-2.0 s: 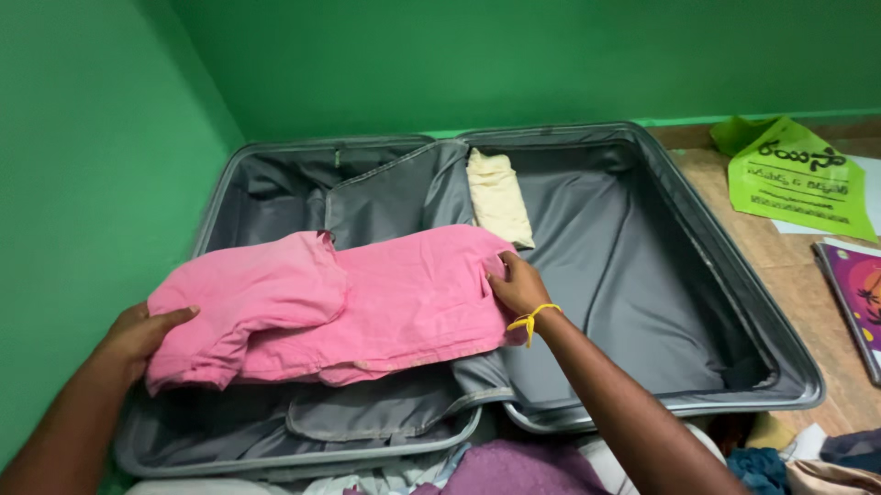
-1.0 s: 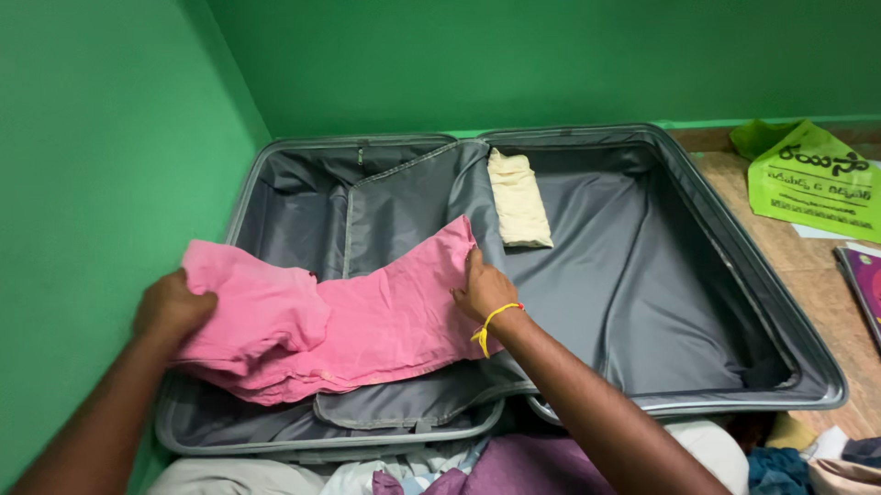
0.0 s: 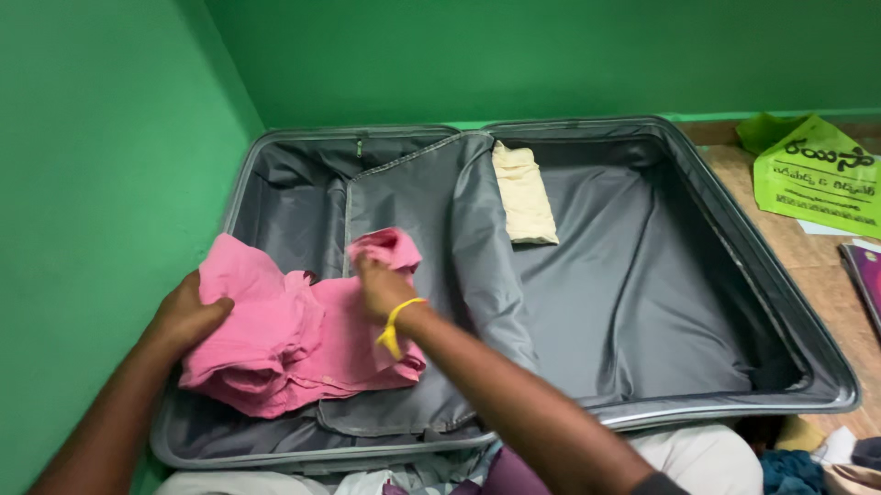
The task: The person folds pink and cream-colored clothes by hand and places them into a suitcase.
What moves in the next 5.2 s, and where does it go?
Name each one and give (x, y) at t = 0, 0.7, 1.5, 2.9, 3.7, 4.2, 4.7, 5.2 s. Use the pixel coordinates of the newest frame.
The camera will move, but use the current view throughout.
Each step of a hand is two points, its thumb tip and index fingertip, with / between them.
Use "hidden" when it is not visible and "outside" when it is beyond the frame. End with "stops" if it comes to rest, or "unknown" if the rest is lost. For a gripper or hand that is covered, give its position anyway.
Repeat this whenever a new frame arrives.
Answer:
pink garment: (303, 330) (295, 333) (319, 328) (334, 325) (348, 322) (358, 319) (366, 318) (367, 318)
left hand: (229, 302)/(200, 269) (227, 314)/(194, 265) (280, 305)/(245, 267) (306, 336)/(273, 309) (312, 338)/(281, 311) (319, 331)/(299, 295) (314, 298)/(309, 274) (308, 267)/(318, 268)
right hand: (369, 287)/(364, 255) (328, 298)/(321, 276) (336, 343)/(337, 302) (341, 326)/(333, 276) (393, 325)/(383, 274) (396, 304)/(398, 275) (330, 392)/(310, 329) (352, 384)/(320, 350)

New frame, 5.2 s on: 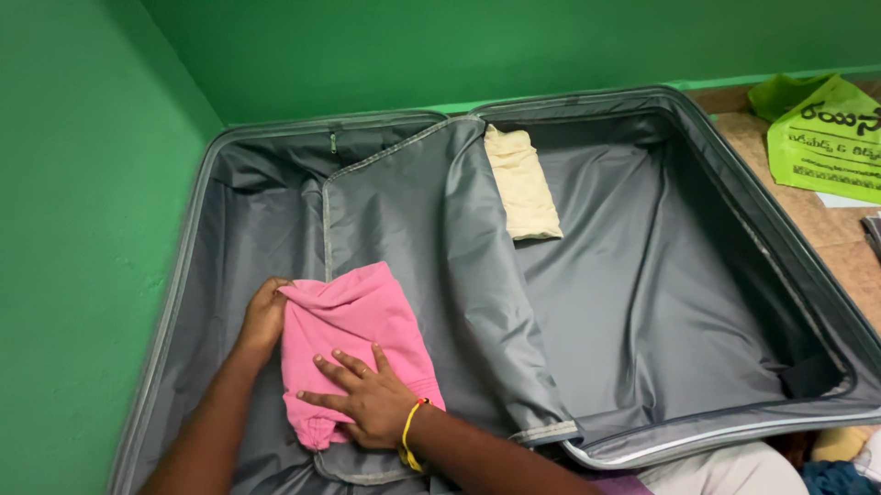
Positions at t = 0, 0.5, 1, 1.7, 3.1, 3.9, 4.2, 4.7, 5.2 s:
pink garment: (355, 346) (354, 347) (363, 353) (344, 359) (346, 358) (349, 362) (349, 357) (348, 364) (353, 356)
left hand: (285, 290)/(297, 290) (258, 234)/(265, 245) (368, 334)/(366, 293) (316, 353)/(272, 327) (327, 387)/(307, 343) (300, 384)/(300, 336) (296, 371)/(284, 345) (291, 368)/(314, 360) (294, 376)/(323, 376)
right hand: (340, 432)/(299, 396) (345, 441)/(306, 400) (343, 449)/(303, 396) (359, 436)/(351, 432) (394, 366)/(426, 321) (404, 342)/(381, 357) (399, 354)/(387, 361) (397, 363)/(389, 363) (402, 312)/(376, 325)

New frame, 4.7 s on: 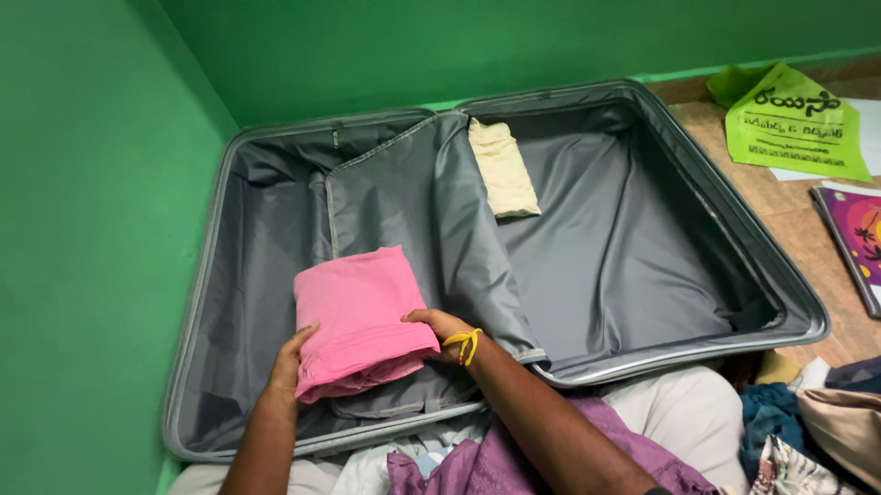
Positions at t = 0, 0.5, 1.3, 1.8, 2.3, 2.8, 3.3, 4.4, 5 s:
pink garment: (362, 320) (366, 312) (380, 318) (381, 317) (382, 313) (366, 315) (366, 315) (380, 311) (395, 278)
left hand: (315, 323)/(333, 320) (318, 331)/(341, 333) (348, 341)/(350, 334) (349, 349)/(334, 337) (353, 325)/(340, 296) (410, 290)/(394, 284) (392, 302)/(398, 297) (409, 316)/(403, 272) (357, 258)/(360, 229)
right hand: (404, 317)/(397, 319) (406, 271)/(385, 285) (408, 301)/(424, 271) (407, 311)/(424, 276) (425, 289)/(431, 269) (417, 294)/(412, 295) (418, 311)/(409, 278) (419, 305)/(422, 280) (409, 236)/(367, 224)

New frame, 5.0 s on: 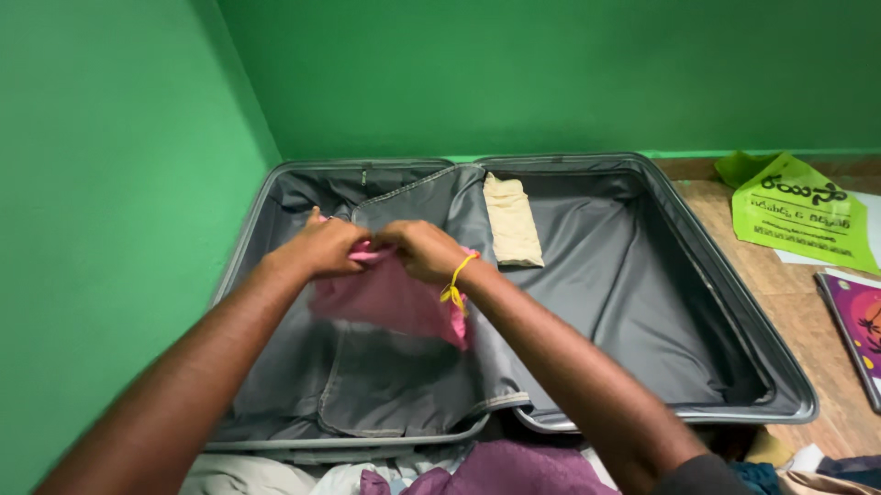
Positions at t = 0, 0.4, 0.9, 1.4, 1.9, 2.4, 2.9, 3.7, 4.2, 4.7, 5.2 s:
pink garment: (392, 293) (367, 286) (405, 298) (445, 243) (519, 258) (553, 296) (528, 305) (531, 307) (527, 311) (527, 306) (544, 308)
left hand: (361, 272)/(367, 247) (347, 252)/(350, 243) (382, 283)/(418, 230) (429, 236)/(431, 181) (483, 279)/(471, 231) (532, 308)/(511, 270) (517, 310)/(485, 289) (507, 325)/(498, 296) (517, 360)/(516, 304) (518, 361)/(511, 320) (502, 310)/(494, 286)
right hand: (409, 256)/(373, 242) (428, 265)/(421, 248) (426, 225)/(428, 212) (481, 234)/(441, 249) (563, 243)/(544, 233) (580, 290)/(579, 266) (548, 304)/(563, 281) (547, 310)/(562, 283) (519, 309)/(520, 273) (511, 307)/(519, 275) (507, 335)/(510, 319)

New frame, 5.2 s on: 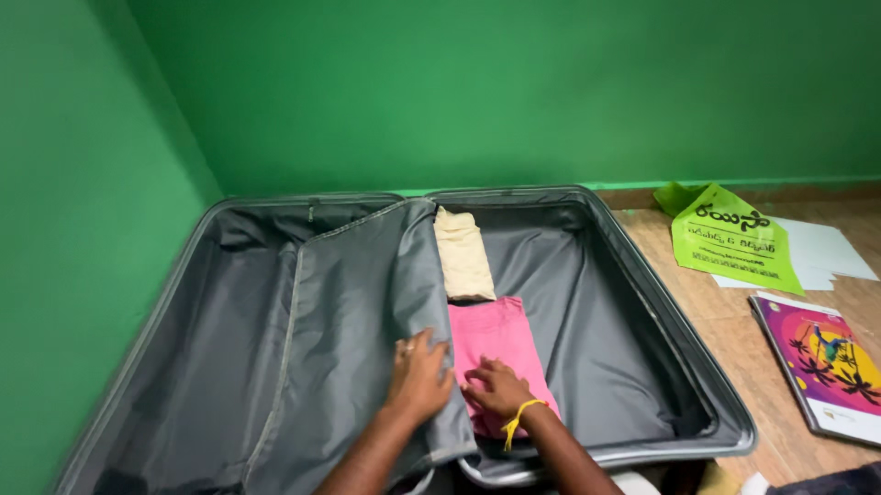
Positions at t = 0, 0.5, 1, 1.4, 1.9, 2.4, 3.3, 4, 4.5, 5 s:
left hand: (455, 368)/(446, 341) (399, 470)/(373, 431) (290, 450)/(257, 423) (249, 446)/(207, 435) (354, 376)/(331, 352) (320, 422)/(304, 392) (363, 421)/(347, 411) (395, 407)/(374, 392) (388, 418)/(370, 388) (385, 419)/(369, 391)
right hand: (463, 392)/(466, 371) (455, 412)/(454, 389) (483, 427)/(488, 401) (451, 386)/(463, 398) (415, 357)/(442, 327) (429, 344)/(444, 316) (430, 345)/(445, 317) (417, 359)/(431, 331) (417, 338)/(440, 331) (452, 381)/(461, 343)

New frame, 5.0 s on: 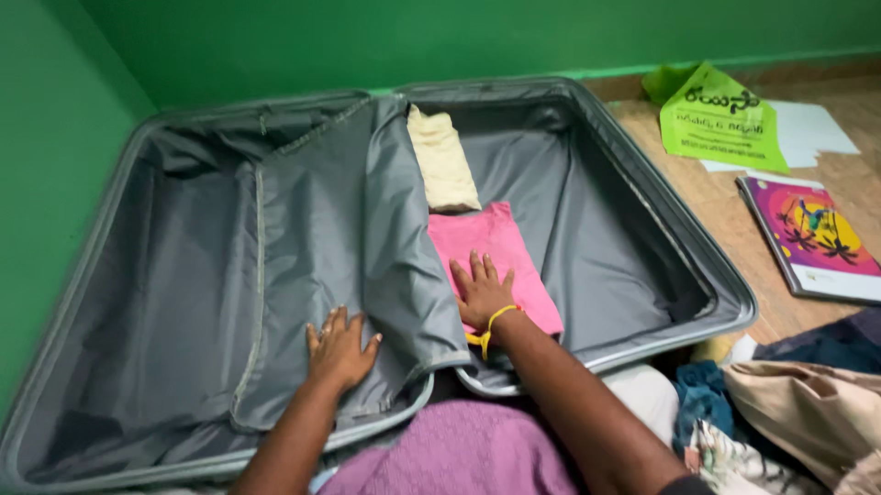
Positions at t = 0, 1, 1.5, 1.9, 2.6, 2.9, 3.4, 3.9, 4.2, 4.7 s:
left hand: (378, 340)/(358, 314) (377, 339)/(357, 313) (378, 336)/(357, 313) (374, 291)/(355, 268) (488, 284)/(457, 257) (473, 285)/(461, 248) (421, 274)/(384, 267) (315, 297)/(276, 279) (288, 308)/(260, 303) (299, 303)/(264, 304)
right hand: (446, 297)/(453, 258) (450, 302)/(451, 264) (467, 286)/(481, 250) (477, 278)/(481, 250) (486, 275)/(487, 249) (489, 276)/(497, 246) (491, 284)/(499, 253) stops

